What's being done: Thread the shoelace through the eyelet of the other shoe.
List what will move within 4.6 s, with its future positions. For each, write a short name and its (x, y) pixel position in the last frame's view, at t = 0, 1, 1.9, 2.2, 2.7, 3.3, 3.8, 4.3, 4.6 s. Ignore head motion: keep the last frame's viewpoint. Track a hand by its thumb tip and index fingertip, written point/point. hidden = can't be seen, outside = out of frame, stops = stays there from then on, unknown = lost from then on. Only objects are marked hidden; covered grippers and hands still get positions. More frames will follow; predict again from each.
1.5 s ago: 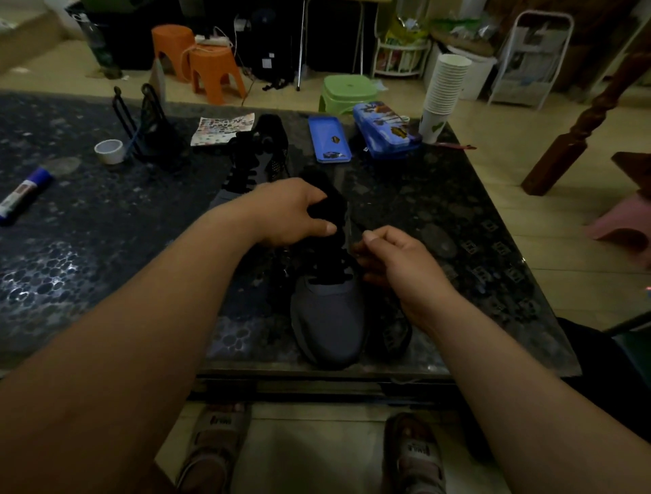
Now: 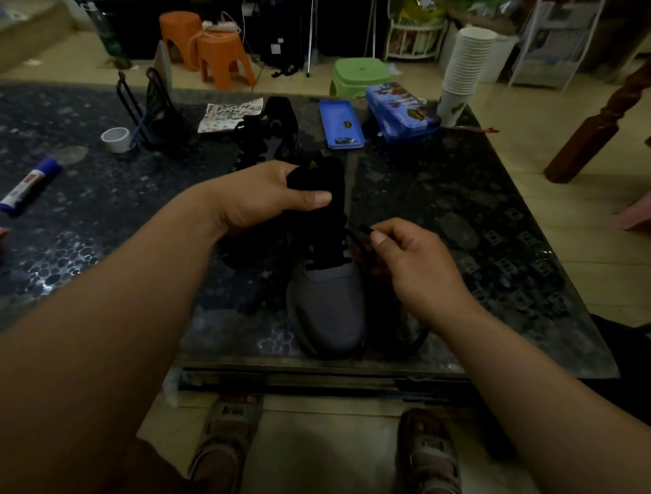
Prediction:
black shoelace: (354, 234) (334, 227) (331, 233) (329, 232) (327, 234) (326, 231) (328, 235) (327, 232) (318, 231)
left hand: (327, 202)/(328, 204) (325, 197)/(327, 200) (332, 201)/(328, 203) (338, 191)/(332, 192) (318, 233)/(314, 226) (318, 228)/(312, 230) (321, 233)/(315, 234) (310, 222)/(310, 226) (228, 176)/(237, 179)
right hand: (374, 231)/(362, 238) (350, 221)/(346, 226) (341, 216)/(337, 228) (335, 225)/(330, 231) (336, 232)/(333, 233) (334, 228)/(327, 233) (335, 228)/(329, 235) (339, 230)/(332, 234) (362, 218)/(360, 216)

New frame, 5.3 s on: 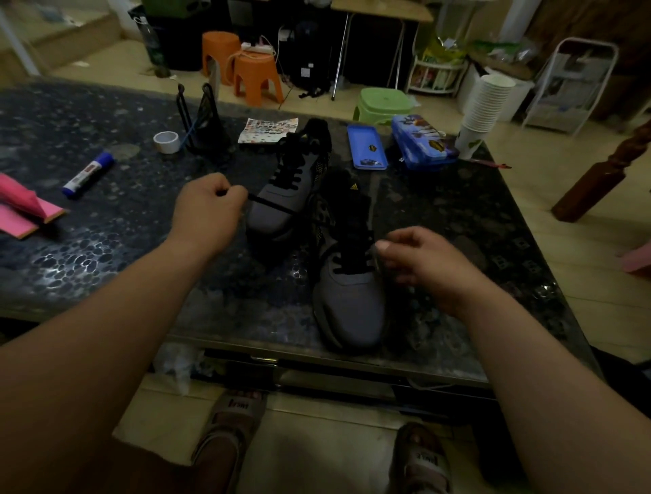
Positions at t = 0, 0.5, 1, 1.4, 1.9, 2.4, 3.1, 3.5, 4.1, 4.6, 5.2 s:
gray and black sneaker: (348, 265) (346, 267) (347, 272) (349, 269) (348, 270) (350, 282) (350, 282) (350, 282) (350, 282) (350, 282) (348, 265)
black shoelace: (305, 216) (277, 220) (309, 239) (344, 250) (339, 247) (349, 237) (393, 236) (337, 262) (302, 271) (352, 268) (347, 237)
left hand: (241, 191)/(234, 208) (199, 196)/(200, 208) (277, 222)/(266, 218) (328, 249)/(318, 231) (316, 231)/(300, 237) (348, 224)/(328, 241) (348, 229)/(313, 271) (315, 268)/(288, 286) (324, 220)/(334, 206) (290, 229)/(290, 213) (337, 218)/(337, 224)
right hand: (376, 248)/(383, 240) (358, 283)/(375, 289) (368, 292)/(387, 277) (364, 291)/(386, 271) (362, 294)/(382, 275) (340, 253)/(340, 231) (465, 202)/(449, 211) (418, 226)/(402, 247) (315, 267)/(307, 246) (379, 258)/(367, 265) (359, 214)/(363, 200)

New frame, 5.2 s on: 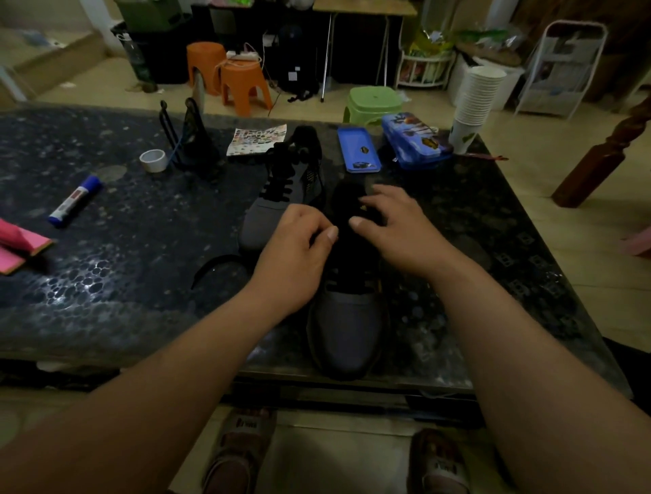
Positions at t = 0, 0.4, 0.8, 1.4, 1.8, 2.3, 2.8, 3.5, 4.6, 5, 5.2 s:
black shoelace: (343, 250) (341, 249) (339, 236) (352, 245) (358, 251) (351, 244) (350, 250) (340, 250) (354, 250) stops
left hand: (331, 230)/(331, 237) (327, 229)/(328, 240) (328, 228)/(330, 237) (339, 238)/(342, 246) (347, 243)/(351, 251) (334, 227)/(341, 236) (329, 226)/(335, 237) (320, 232)/(321, 244) (342, 243)/(346, 247) stops
right hand: (354, 224)/(357, 207) (347, 222)/(362, 225) (357, 205)/(362, 220) (374, 193)/(361, 203) (375, 196)/(358, 204) stops

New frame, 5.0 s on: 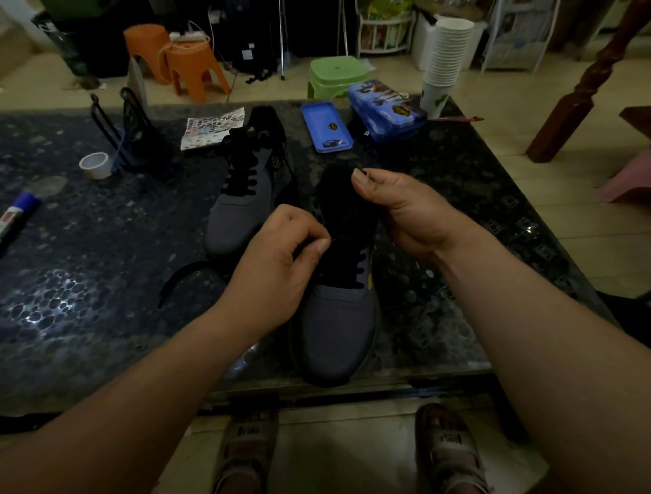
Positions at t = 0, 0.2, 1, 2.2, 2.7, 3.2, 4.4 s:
black shoelace: (337, 244) (337, 245) (337, 246) (339, 248) (339, 251) (350, 253) (351, 252)
left hand: (322, 241)/(326, 245) (322, 240)/(327, 244) (323, 243)/(327, 248) (325, 237)/(324, 240) (324, 242)/(328, 246) (337, 243)/(339, 241) (340, 250)/(344, 256)
right hand: (351, 180)/(333, 188) (349, 180)/(331, 188) (345, 183)/(331, 193) (336, 184)/(328, 199) (334, 181)/(333, 200) (328, 186)/(327, 204) (362, 252)/(357, 249)

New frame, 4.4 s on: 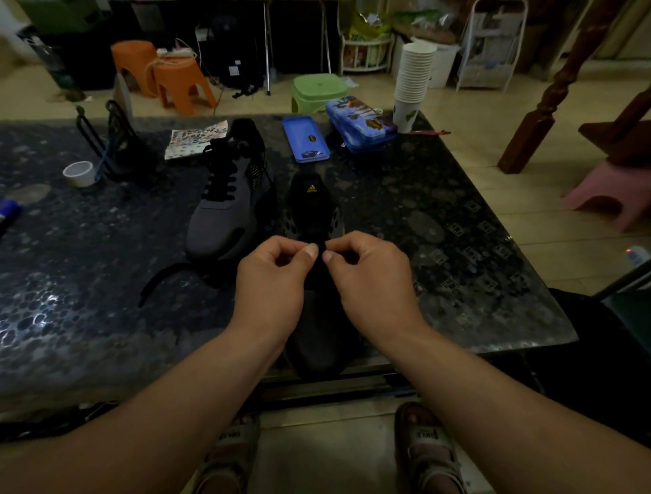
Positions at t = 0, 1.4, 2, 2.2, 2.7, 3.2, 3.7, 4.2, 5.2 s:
black shoelace: (320, 250) (316, 256) (317, 254) (317, 252) (316, 249) (317, 250) (339, 252) (355, 236) (318, 248)
left hand: (311, 248)/(314, 254) (304, 251)/(308, 252) (305, 251)/(308, 252) (306, 251)/(306, 251) (300, 248)/(298, 251) (297, 249)/(296, 249) (284, 241)/(287, 239) (299, 247)/(298, 244) (289, 230)/(289, 198)
right hand: (330, 249)/(326, 247) (329, 254)/(325, 253) (327, 249)/(326, 253) (324, 245)/(324, 251) (358, 227)/(356, 225) (333, 243)/(335, 246) (390, 204)/(389, 220) (426, 197)/(419, 198) (336, 213)/(358, 239)

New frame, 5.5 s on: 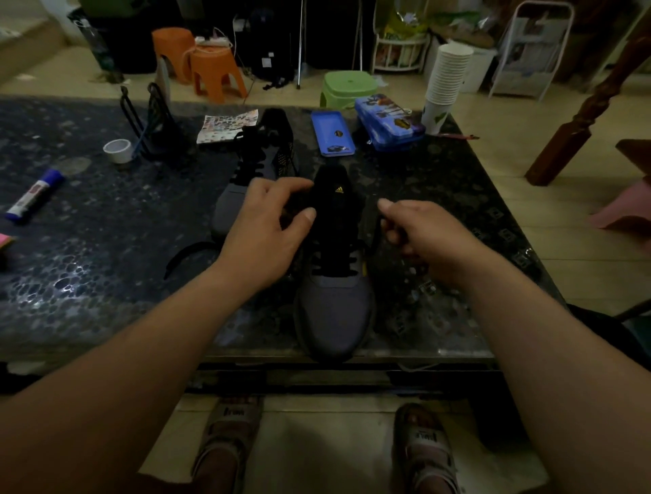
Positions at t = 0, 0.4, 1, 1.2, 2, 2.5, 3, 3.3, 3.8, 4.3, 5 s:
black shoelace: (356, 236) (391, 195) (375, 204) (364, 228) (342, 226) (345, 237) (348, 236) (347, 237) (355, 235) (364, 228) (380, 230)
left hand: (306, 209)/(308, 183) (389, 214)/(392, 217) (334, 189)/(328, 202) (313, 220)/(306, 241) (345, 230)/(346, 239) (337, 228)/(335, 242) (338, 228)/(341, 238) (334, 228)/(337, 237) (345, 230)/(348, 239) (349, 230)/(348, 238) (314, 239)/(306, 205)
right hand: (382, 197)/(384, 226) (424, 162)/(423, 186) (416, 195)/(409, 208) (410, 211)/(406, 222) (365, 209)/(356, 210) (369, 208)/(363, 197) (377, 221)/(373, 200) (378, 220)/(373, 200) (370, 214)/(367, 207) (388, 209)/(381, 213) (443, 215)/(438, 228)

